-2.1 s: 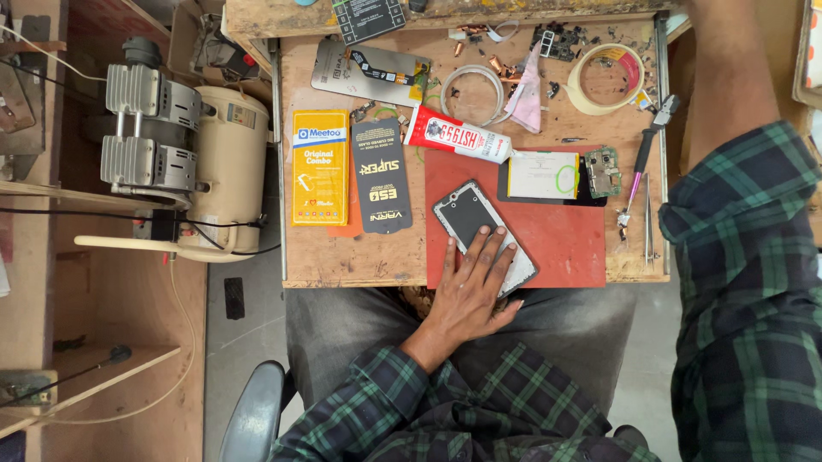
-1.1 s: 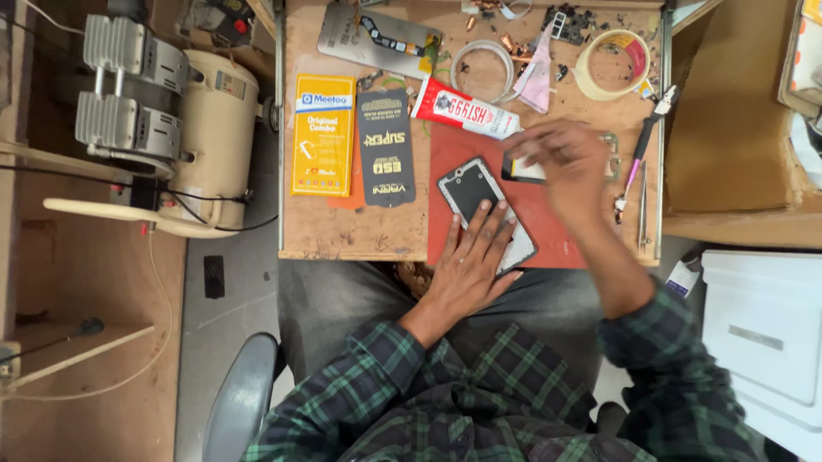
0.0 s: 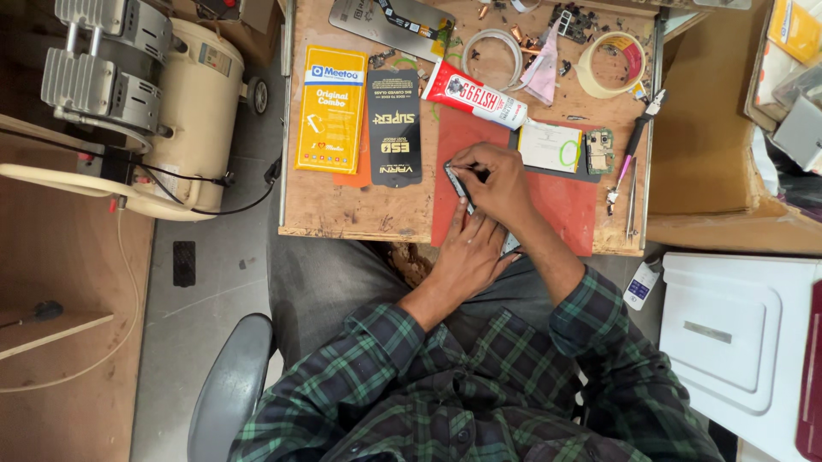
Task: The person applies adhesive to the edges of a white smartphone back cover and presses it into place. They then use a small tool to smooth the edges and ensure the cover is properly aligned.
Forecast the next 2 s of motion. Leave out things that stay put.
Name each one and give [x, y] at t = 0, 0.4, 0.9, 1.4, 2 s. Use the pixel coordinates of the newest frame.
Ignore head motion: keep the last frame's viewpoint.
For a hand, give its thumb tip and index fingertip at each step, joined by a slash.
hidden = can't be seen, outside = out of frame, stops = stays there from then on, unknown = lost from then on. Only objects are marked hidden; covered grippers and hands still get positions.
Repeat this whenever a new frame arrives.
left hand: [516, 256]/[504, 216] [509, 258]/[502, 217] [514, 254]/[507, 214] [512, 256]/[506, 214] [397, 144]/[387, 122]

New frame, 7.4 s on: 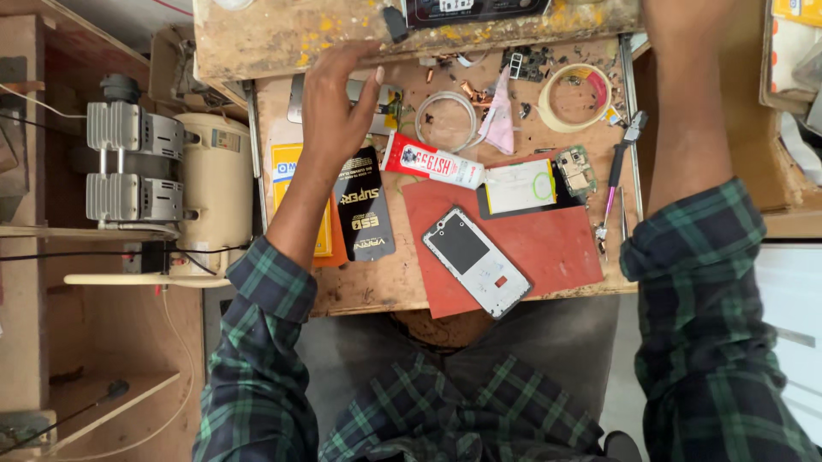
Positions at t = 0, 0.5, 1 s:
left hand: [376, 72]/[374, 43] [397, 98]/[400, 58] [396, 101]/[399, 63]

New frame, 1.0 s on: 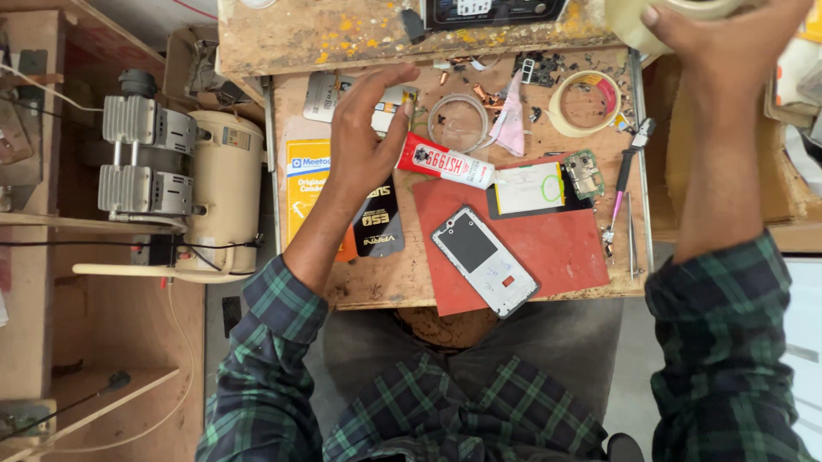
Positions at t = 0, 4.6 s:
wide yellowish tape roll: [668, 21] [321, 29]
right hand: [667, 37]/outside [503, 135]/[495, 109]

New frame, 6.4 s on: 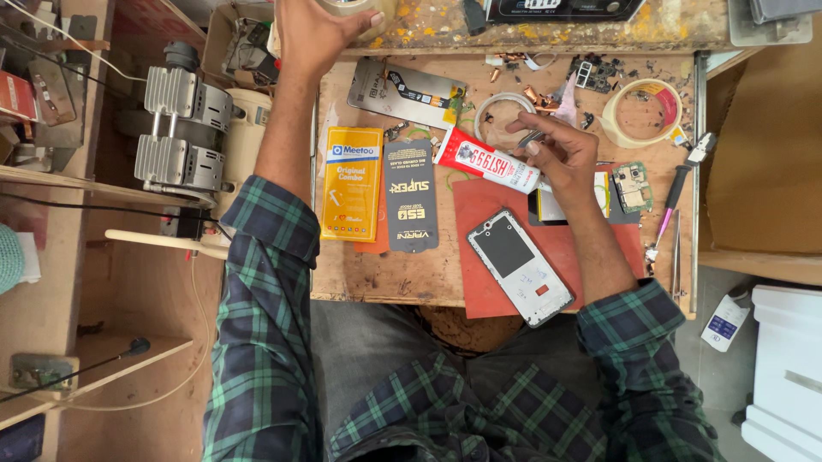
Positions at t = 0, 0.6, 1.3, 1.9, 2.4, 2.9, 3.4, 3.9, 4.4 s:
white smartphone cover with black panel: [520, 268] [520, 268] [520, 268] [520, 268] [520, 268] [526, 251] [539, 237] [544, 237] [545, 233]
small thin metal tool: [532, 136] [532, 137] [532, 135] [531, 136] [549, 127] [524, 204] [520, 200] [514, 212] [519, 206]
right hand: [530, 143]/[525, 115] [531, 144]/[527, 114] [531, 143]/[526, 114] [530, 143]/[524, 114] [548, 123]/[549, 95] [513, 198]/[507, 193] [510, 199]/[511, 192] [503, 208]/[508, 204] [506, 200]/[513, 196]

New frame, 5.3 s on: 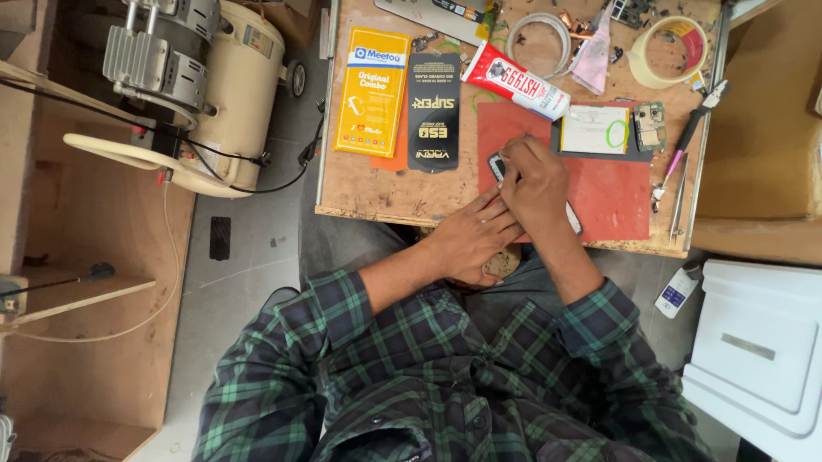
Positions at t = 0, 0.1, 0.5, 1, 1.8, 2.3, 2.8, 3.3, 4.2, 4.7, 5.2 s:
right hand: [510, 161]/[505, 156] [512, 164]/[503, 160] [505, 158]/[506, 154] [499, 162]/[503, 159] [498, 158]/[503, 156] [498, 158]/[502, 155] [494, 158]/[499, 155] [497, 156]/[502, 153] stops

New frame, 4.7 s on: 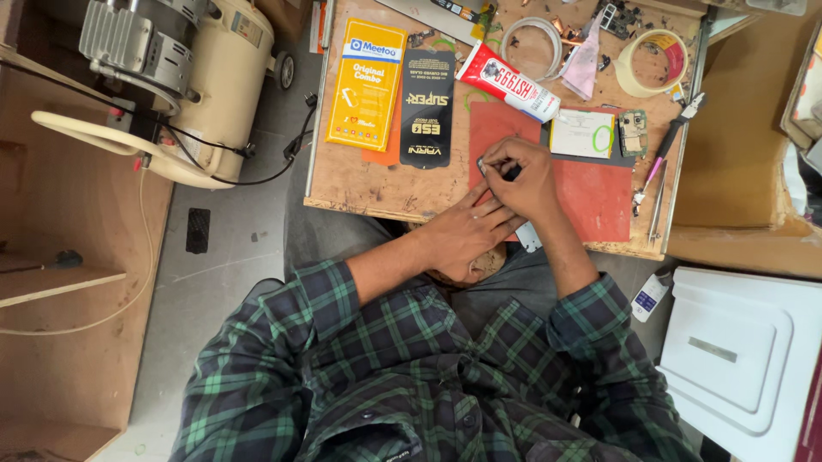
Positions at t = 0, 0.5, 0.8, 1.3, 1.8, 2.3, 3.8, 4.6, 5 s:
white smartphone cover with black panel: [521, 196] [521, 196] [522, 194] [522, 197] [523, 195] [523, 194] [520, 198] [510, 338] [538, 177]
small thin metal tool: [495, 166] [499, 160] [508, 157] [502, 160] [504, 159] [499, 161] [571, 162] hidden hidden
left hand: [475, 275]/[522, 218] [473, 278]/[518, 219] [474, 276]/[517, 220] [475, 275]/[523, 218] [474, 277]/[519, 219] [473, 278]/[515, 220] [472, 269]/[528, 212] [423, 254]/[421, 153] [502, 225]/[492, 141]
right hand: [487, 164]/[491, 163] [488, 158]/[492, 155] [496, 154]/[501, 153] [493, 156]/[496, 153] [493, 156]/[497, 153] [488, 158]/[493, 153] [555, 164]/[561, 151] [563, 330]/[571, 316] [559, 178]/[554, 174]

